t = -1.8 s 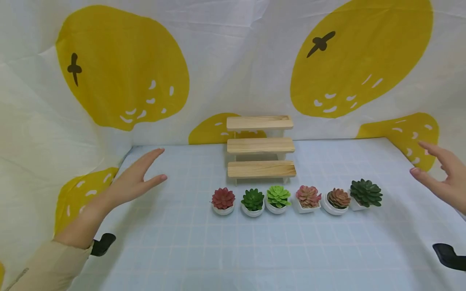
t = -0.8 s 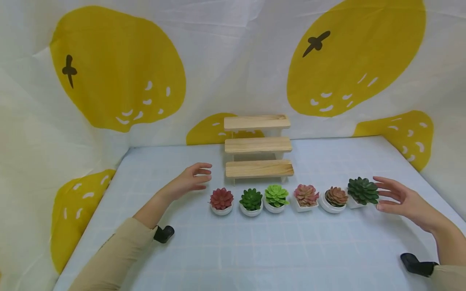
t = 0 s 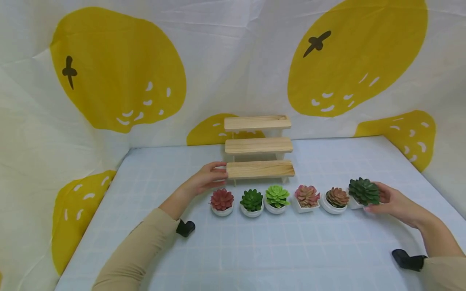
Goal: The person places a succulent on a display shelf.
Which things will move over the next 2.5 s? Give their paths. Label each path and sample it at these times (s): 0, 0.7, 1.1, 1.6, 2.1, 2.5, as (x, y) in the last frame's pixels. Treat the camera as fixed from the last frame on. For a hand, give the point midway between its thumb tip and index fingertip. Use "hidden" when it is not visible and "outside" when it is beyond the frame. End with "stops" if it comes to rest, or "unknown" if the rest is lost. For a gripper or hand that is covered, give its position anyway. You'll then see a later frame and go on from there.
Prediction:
dark green succulent in square white pot: (363, 193) (361, 193) (363, 192) (371, 176) (368, 152) hidden
right hand: (369, 196) (367, 197) (366, 196) (376, 182) (373, 156) unknown

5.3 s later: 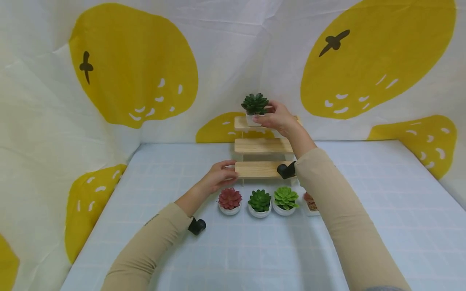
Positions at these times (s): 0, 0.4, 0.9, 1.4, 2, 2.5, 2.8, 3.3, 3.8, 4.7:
brownish succulent in round white pot: hidden hidden (346, 205) (346, 205) (346, 205) (346, 205) (346, 205) (346, 205) (346, 205) (350, 196)
right hand: (260, 109) (268, 109) (296, 111) (327, 124) (354, 155) (363, 177) (362, 189) (355, 207) (350, 205) (353, 196)

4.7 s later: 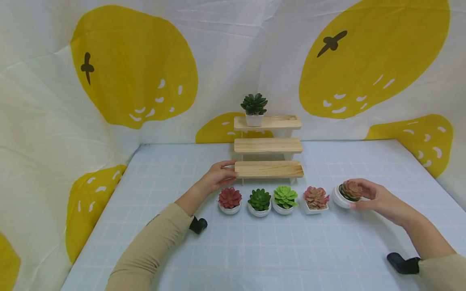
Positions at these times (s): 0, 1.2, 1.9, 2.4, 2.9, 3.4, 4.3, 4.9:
brownish succulent in round white pot: (348, 194) (334, 142) (309, 120) (293, 115) (288, 114) stops
right hand: (351, 194) (336, 140) (310, 118) (294, 114) (288, 111) (288, 110) (313, 120) (326, 140)

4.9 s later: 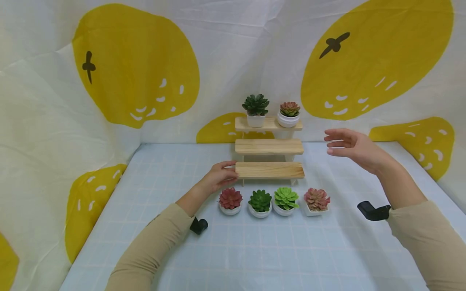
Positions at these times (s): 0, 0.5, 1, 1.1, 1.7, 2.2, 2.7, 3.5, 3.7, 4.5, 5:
pink succulent in square white pot: (316, 202) (316, 202) (316, 202) (316, 202) (316, 202) (316, 202) (317, 201) (320, 194) (321, 189) (323, 172) (312, 156)
right hand: (328, 142) (328, 161) (329, 176) (329, 179) (325, 195) (319, 204) (317, 205) (320, 196) (323, 191) (325, 173) (313, 159)

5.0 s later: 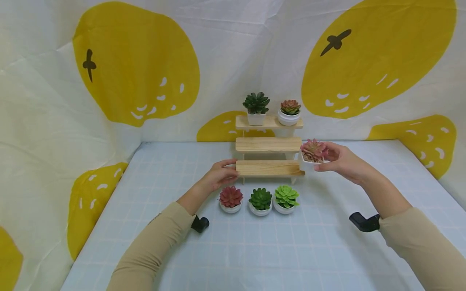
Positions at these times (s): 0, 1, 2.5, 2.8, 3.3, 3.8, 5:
pink succulent in square white pot: (312, 154) (285, 139) (263, 135) stops
right hand: (314, 157) (286, 140) (265, 139) (268, 136) (284, 146) (301, 172) (286, 202)

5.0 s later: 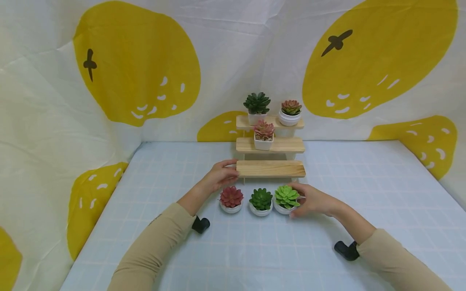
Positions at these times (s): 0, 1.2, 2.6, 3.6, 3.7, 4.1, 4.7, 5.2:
lime green succulent in round white pot: (286, 200) (295, 176) (289, 137) stops
right hand: (286, 203) (294, 177) (290, 137) (295, 165) (292, 170) (280, 185) (264, 201) (260, 206)

